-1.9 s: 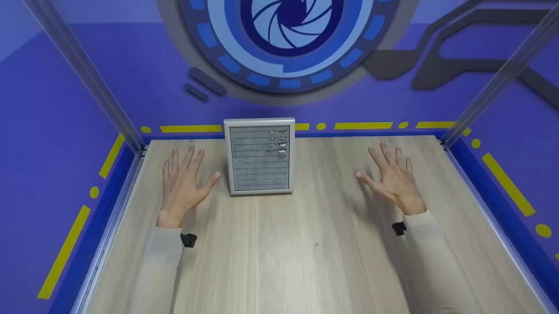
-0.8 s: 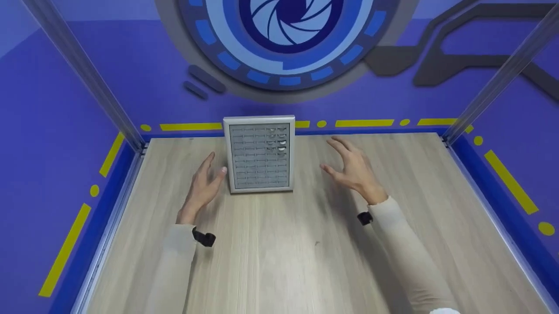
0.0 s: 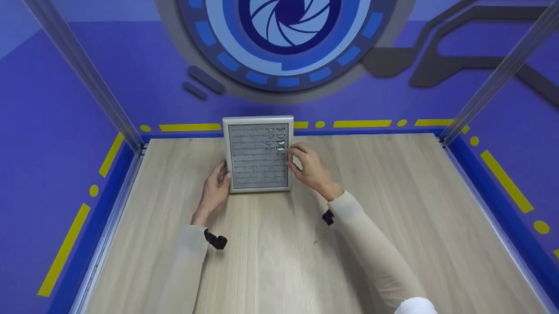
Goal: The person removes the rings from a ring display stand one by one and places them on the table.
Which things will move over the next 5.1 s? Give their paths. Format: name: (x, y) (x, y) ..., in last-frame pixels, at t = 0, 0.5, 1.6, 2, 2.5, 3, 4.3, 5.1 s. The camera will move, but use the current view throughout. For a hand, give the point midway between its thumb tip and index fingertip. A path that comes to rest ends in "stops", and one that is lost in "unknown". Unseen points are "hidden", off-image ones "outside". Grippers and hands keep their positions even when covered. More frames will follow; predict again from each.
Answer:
thin silver ring: (280, 155) (279, 154) (280, 154) (283, 155) (292, 165) (301, 170) (308, 182) (309, 181)
right hand: (290, 159) (282, 158) (284, 159) (287, 162) (296, 169) (304, 176) (311, 185) (308, 174)

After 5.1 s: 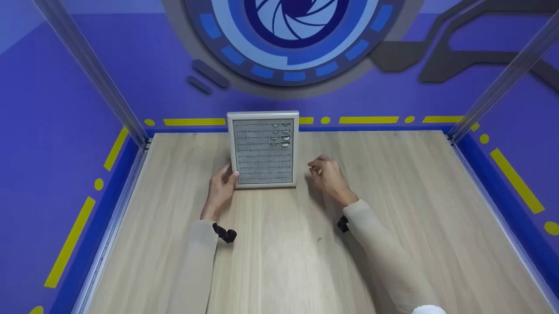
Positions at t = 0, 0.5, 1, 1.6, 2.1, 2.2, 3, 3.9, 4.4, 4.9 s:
shiny metal band ring: (286, 145) (286, 145) (285, 144) (284, 144) (284, 144) (285, 143) (289, 147) (313, 161) (319, 166) (322, 174)
right hand: (313, 171) (301, 155) (289, 149) (288, 147) (288, 147) (288, 147) (292, 150) (315, 167) (322, 173) (326, 179)

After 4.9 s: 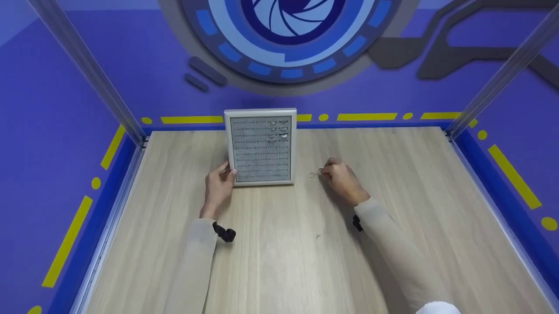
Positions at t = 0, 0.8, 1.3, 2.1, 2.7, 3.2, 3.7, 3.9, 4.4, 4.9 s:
right hand: (324, 176) (324, 178) (323, 176) (305, 148) (290, 141) stops

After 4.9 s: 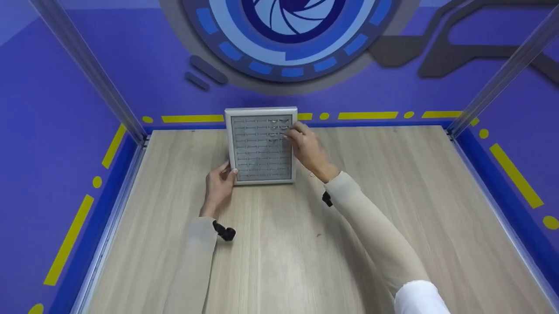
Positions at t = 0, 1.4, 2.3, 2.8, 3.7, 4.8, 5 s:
wide silver ring: (285, 136) (315, 146) (327, 159) (329, 168) (330, 172) stops
right hand: (289, 139) (317, 151) (330, 164) (332, 172) (333, 176) (330, 160) (326, 153)

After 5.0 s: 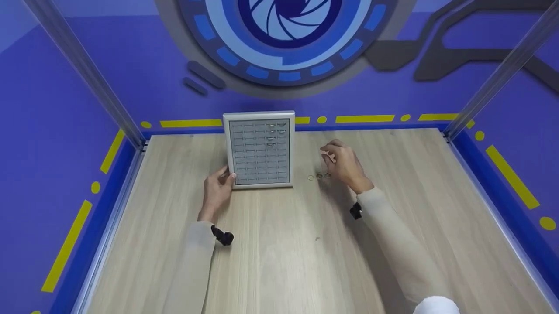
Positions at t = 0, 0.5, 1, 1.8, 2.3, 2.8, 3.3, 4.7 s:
slim silver ring: (282, 132) (282, 132) (282, 132) (281, 131) (282, 131) (282, 131) (286, 135) (312, 167)
right hand: (324, 156) (313, 146) (297, 139) (284, 134) (285, 134) (286, 135) (290, 139) (315, 172)

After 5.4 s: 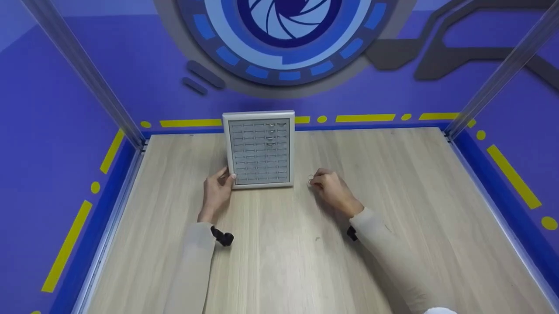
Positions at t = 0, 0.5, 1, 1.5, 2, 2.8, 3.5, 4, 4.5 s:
right hand: (314, 187) (315, 189) (314, 189) (314, 183) (308, 163) (293, 139) (286, 128) stops

